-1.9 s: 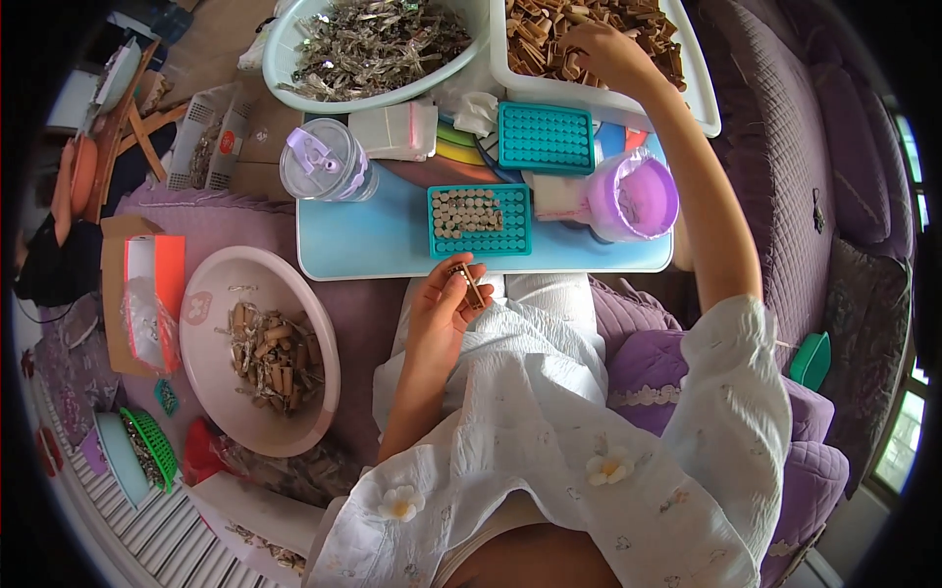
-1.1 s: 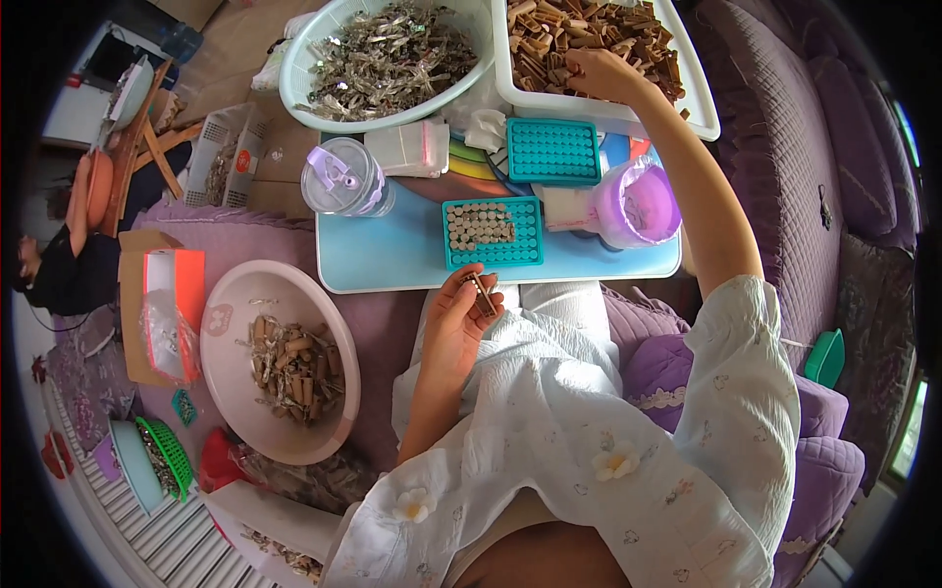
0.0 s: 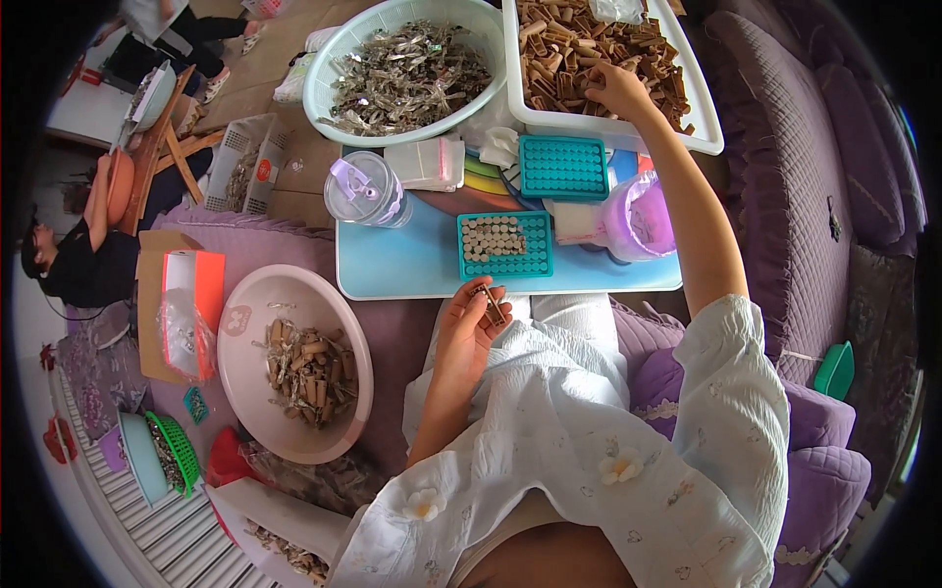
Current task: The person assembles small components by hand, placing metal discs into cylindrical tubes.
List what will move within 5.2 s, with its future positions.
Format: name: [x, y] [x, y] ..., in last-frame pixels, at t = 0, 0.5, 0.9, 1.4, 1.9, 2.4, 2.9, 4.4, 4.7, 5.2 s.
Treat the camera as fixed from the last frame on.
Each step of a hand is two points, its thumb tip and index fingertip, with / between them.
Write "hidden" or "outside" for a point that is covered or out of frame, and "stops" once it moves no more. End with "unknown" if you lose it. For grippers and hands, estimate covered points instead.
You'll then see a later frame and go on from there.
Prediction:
brown half-tube casing with wire: [490, 306] [486, 303] [483, 301] [477, 296] [468, 275] [473, 287] [480, 286] [510, 306] [506, 295] [489, 287]
brown half-tube cover: hidden hidden hidden hidden [562, 127] [498, 289] [495, 285] [517, 305] [513, 294] [496, 285]
left hand: [480, 296]/[486, 282] [474, 292]/[480, 278] [472, 290]/[477, 277] [465, 287]/[473, 273] [448, 274]/[458, 247] [470, 299]/[461, 266] [493, 304]/[479, 272] [488, 286]/[525, 295] [490, 278]/[525, 285] [471, 273]/[505, 273]
right hand: [587, 93]/[593, 74] [589, 91]/[596, 72] [585, 79]/[587, 62] [588, 72]/[588, 58] [564, 129]/[552, 106] [499, 310]/[501, 275] [501, 305]/[503, 270] [658, 215]/[656, 214] [644, 208]/[645, 211] [649, 207]/[652, 201]

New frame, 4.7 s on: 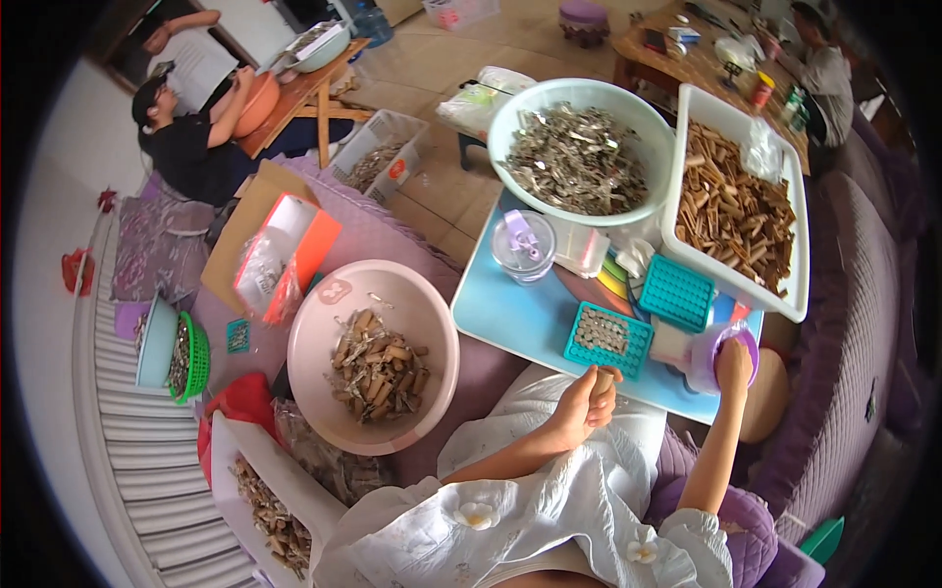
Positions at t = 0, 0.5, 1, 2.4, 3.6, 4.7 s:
brown half-tube casing with wire: [599, 382] [586, 370] [585, 370] [599, 378] [602, 351] [614, 348]
brown half-tube cover: [605, 384] [592, 371] [592, 371] [606, 379] [610, 352] [620, 349]
small clear plastic tab: hidden hidden hidden [748, 307] [628, 321] hidden
left hand: [593, 363]/[617, 380] [577, 352]/[604, 363] [576, 353]/[601, 364] [589, 371]/[608, 353] [581, 341]/[610, 317] [621, 339]/[627, 328]
right hand: [723, 349]/[722, 352] [728, 349]/[732, 345] [728, 346]/[727, 348] [754, 306]/[753, 309] [644, 323]/[645, 318] [633, 343]/[635, 338]

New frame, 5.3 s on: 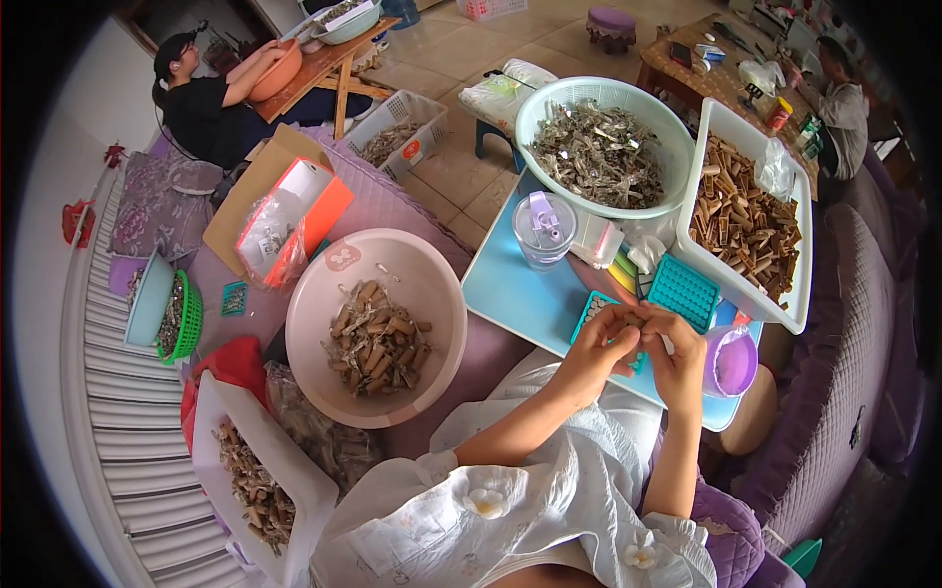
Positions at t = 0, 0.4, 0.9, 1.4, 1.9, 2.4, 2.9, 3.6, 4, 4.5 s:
brown half-tube casing with wire: [627, 332] [649, 341] [625, 357] [581, 330] [387, 295] hidden hidden hidden hidden hidden
brown half-tube cover: [633, 334] [654, 344] [625, 366] [480, 326] [390, 299] hidden hidden hidden hidden hidden
brown half-tube casing: hidden hidden hidden hidden hidden hidden hidden hidden [724, 208] [671, 271]
bundled silver wire light string: hidden hidden hidden hidden hidden hidden hidden [608, 99] [672, 173] [641, 326]
left hand: [639, 328]/[642, 317] [639, 360]/[636, 338] [652, 402]/[651, 324] [597, 337]/[599, 305] [371, 299]/[372, 296] [450, 218]/[447, 197] [575, 175]/[575, 160] [608, 88]/[607, 89] [664, 160]/[669, 167] [624, 280]/[633, 291]
right hand: [647, 328]/[651, 328] [683, 332]/[647, 325] [609, 375]/[618, 346] [576, 341]/[574, 334] [666, 268]/[658, 254] [710, 230]/[720, 231] [715, 219]/[722, 226] [712, 221]/[719, 228] [722, 214]/[727, 215] [666, 275]/[668, 277]

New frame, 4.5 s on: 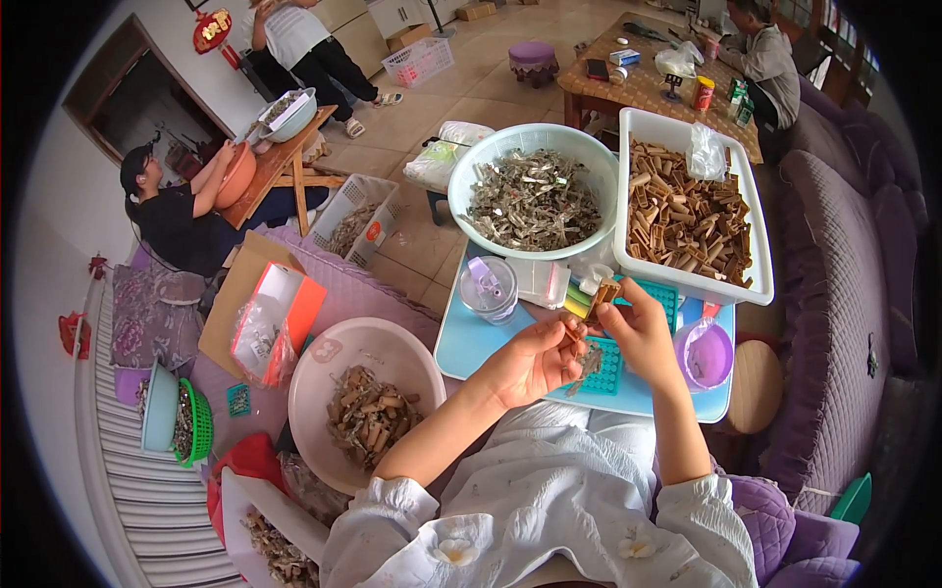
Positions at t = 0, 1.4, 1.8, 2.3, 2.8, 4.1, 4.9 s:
brown half-tube casing: [603, 298] [530, 320] [522, 326] [524, 332] [524, 346] [544, 360] [534, 368]
bundled silver wire light string: [583, 357] [511, 320] [518, 335] [514, 339] [511, 342] [535, 362] hidden
left hand: [556, 321]/[569, 328] [509, 320]/[505, 313] [516, 331]/[506, 305] [532, 339]/[534, 320] [515, 350]/[515, 329] [540, 363]/[542, 343] [530, 365]/[528, 343]
right hand: [599, 304]/[603, 304] [537, 335]/[545, 331] [530, 344]/[529, 316] [534, 351]/[526, 332] [554, 354]/[556, 333] [548, 371]/[546, 350] [603, 351]/[604, 344]

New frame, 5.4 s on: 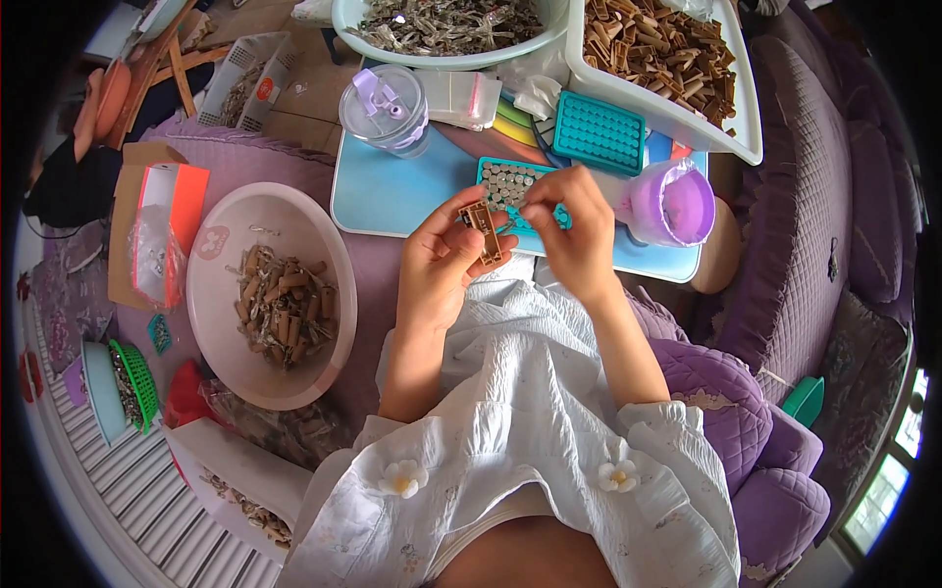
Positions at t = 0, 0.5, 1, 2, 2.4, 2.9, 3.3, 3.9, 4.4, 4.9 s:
brown half-tube casing: [481, 232] [486, 242] [494, 243] [475, 234] [501, 235] [519, 244] [525, 251] [530, 250] [535, 248] [474, 225]
silver button cell: [520, 207] [485, 230] [494, 230] hidden hidden hidden hidden hidden hidden hidden
left hand: [476, 229]/[480, 191] [485, 233]/[492, 208] [495, 237]/[502, 213] [473, 229]/[485, 215] [504, 234]/[514, 220] [514, 241]/[522, 221] [520, 252]/[528, 235] [534, 252]/[545, 238] [522, 243]/[535, 234] [463, 214]/[475, 199]
right hand: [525, 205]/[532, 195] [545, 215]/[543, 200] [555, 204]/[558, 197] [552, 197]/[553, 190] [549, 217]/[551, 210] [533, 241]/[533, 233] [536, 252]/[534, 237] [534, 248]/[514, 228] [561, 262]/[524, 220] [662, 59]/[658, 49]

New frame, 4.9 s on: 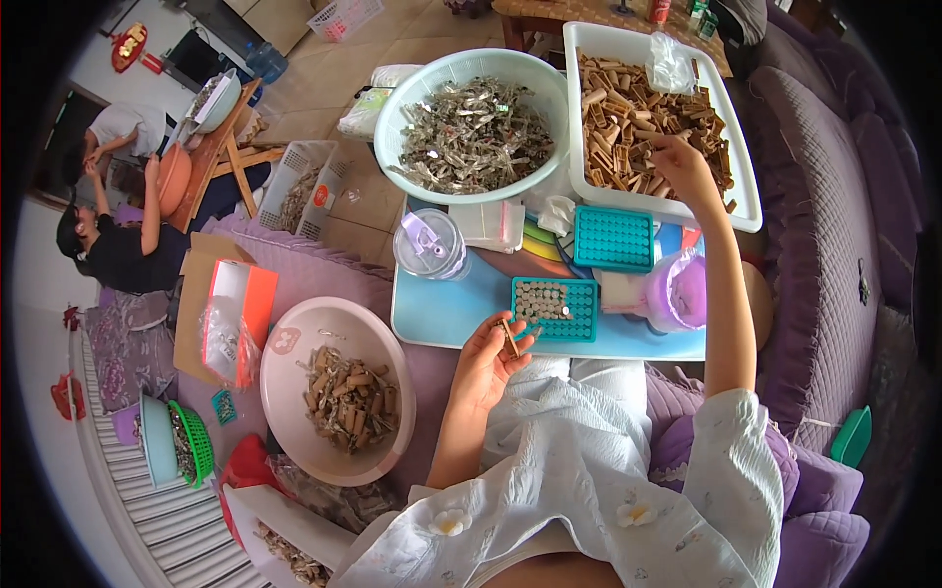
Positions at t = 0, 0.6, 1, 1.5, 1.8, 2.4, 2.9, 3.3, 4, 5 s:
brown half-tube casing: [508, 338] [489, 340] [478, 325] [454, 320] [451, 310] [477, 323] [500, 351] [533, 335] [534, 342] [566, 340]
bundled silver wire light string: [528, 335] [512, 328] [499, 314] [475, 306] [474, 302] [469, 288] [494, 308] [532, 308] [533, 312] [560, 306]
silver button cell: hidden hidden hidden hidden hidden [471, 318] [492, 344] hidden hidden hidden
silver button cell: hidden hidden hidden hidden hidden [477, 321] [499, 346] hidden hidden hidden
silver button cell: hidden hidden hidden hidden hidden [483, 323] [504, 348] hidden hidden hidden
brown half-tube cover: hidden hidden hidden hidden hidden [551, 270] [589, 389] [578, 343] [552, 341] [572, 347]
left hand: [497, 330]/[507, 316] [476, 330]/[488, 313] [464, 319]/[473, 302] [436, 317]/[448, 296] [431, 313]/[435, 291] [463, 336]/[451, 297] [482, 367]/[470, 320] [529, 351]/[520, 316] [544, 361]/[530, 327] [587, 357]/[570, 314]
right hand: [653, 155]/[649, 144] [621, 97]/[621, 89] [601, 142]/[599, 135] [635, 156]/[640, 146] [633, 153]/[632, 148] [553, 291]/[554, 266] [556, 385]/[559, 351] [555, 357]/[564, 336] [556, 365]/[565, 338] [586, 362]/[594, 356]

